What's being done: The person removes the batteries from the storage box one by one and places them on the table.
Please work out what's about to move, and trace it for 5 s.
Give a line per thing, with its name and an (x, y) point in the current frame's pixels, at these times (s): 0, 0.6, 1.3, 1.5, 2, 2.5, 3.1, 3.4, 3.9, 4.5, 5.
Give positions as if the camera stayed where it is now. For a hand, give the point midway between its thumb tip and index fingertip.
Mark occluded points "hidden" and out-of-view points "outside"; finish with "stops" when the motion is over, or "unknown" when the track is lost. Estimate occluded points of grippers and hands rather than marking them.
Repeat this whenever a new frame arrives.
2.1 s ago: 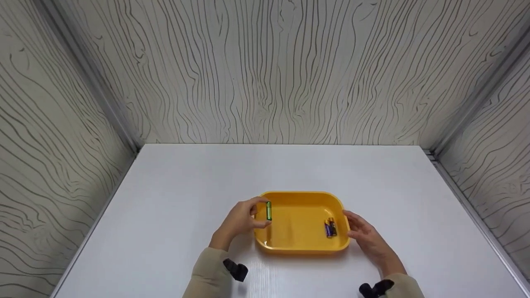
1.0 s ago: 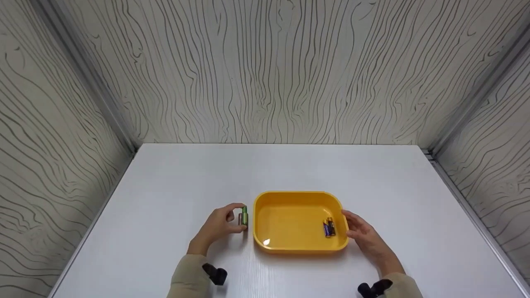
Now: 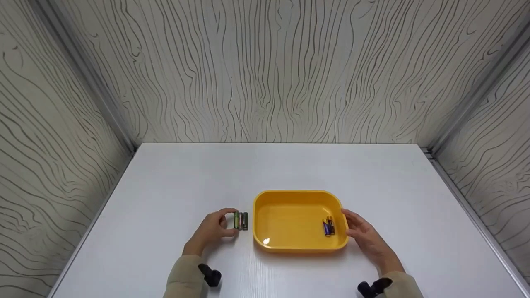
left hand: (244, 229) (244, 229) (243, 228) (243, 227) (244, 227) (244, 226) (245, 224) (246, 219) (257, 213) (277, 215) (295, 218)

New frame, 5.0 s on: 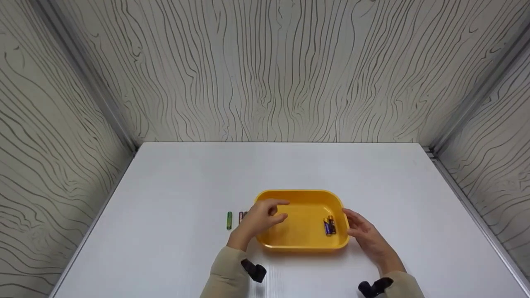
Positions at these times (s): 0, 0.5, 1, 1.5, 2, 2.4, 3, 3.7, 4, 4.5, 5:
blue and yellow battery: (327, 228) (327, 228) (327, 228) (327, 228) (327, 228) (327, 228) (327, 227) (329, 220) (329, 218) (327, 215) (315, 211)
left hand: (295, 217) (311, 221) (323, 227) (330, 231) (332, 231) (333, 236) (334, 235) (338, 230) (338, 228) (337, 224) (325, 221)

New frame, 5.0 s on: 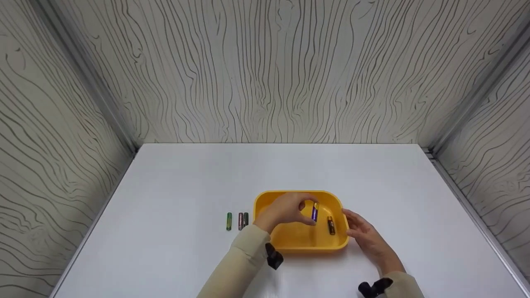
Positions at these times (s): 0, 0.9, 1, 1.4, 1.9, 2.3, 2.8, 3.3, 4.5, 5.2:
blue and yellow battery: (315, 212) (292, 208) (290, 208) (277, 208) (265, 209) (252, 211) (242, 216) (235, 220) stops
left hand: (325, 221) (301, 216) (299, 216) (285, 216) (274, 217) (261, 219) (250, 224) (245, 228) stops

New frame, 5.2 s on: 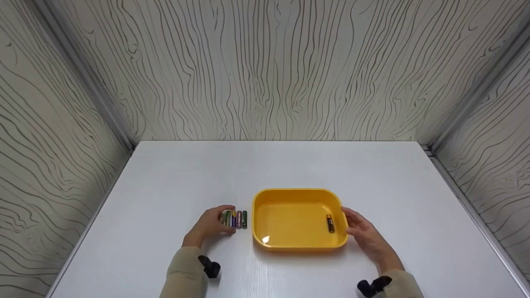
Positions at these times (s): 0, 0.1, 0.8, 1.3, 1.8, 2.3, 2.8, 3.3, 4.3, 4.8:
left hand: (243, 226) (243, 225) (246, 217) (252, 214) (263, 213) (277, 215) (290, 216) (306, 219) (327, 227) (334, 228)

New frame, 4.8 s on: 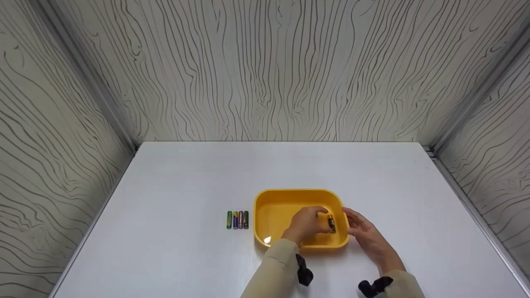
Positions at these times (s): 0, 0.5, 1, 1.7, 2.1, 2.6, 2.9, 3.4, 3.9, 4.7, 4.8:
black and copper battery: (331, 223) (331, 223) (330, 224) (329, 219) (322, 214) (310, 209) (299, 208) (283, 209) (270, 210) (242, 213) (240, 214)
left hand: (335, 229) (339, 232) (337, 235) (338, 229) (330, 224) (318, 218) (308, 218) (292, 217) (278, 219) (251, 221) (249, 222)

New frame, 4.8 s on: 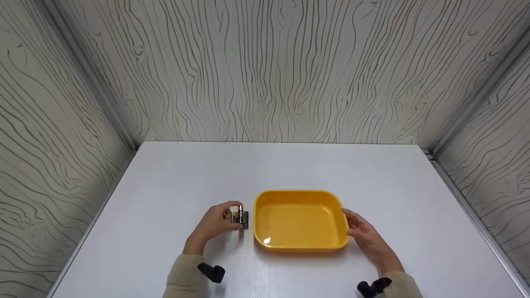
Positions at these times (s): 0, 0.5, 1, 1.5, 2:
black and copper battery: (240, 214) (228, 218) stops
left hand: (249, 222) (237, 225) (232, 227) stops

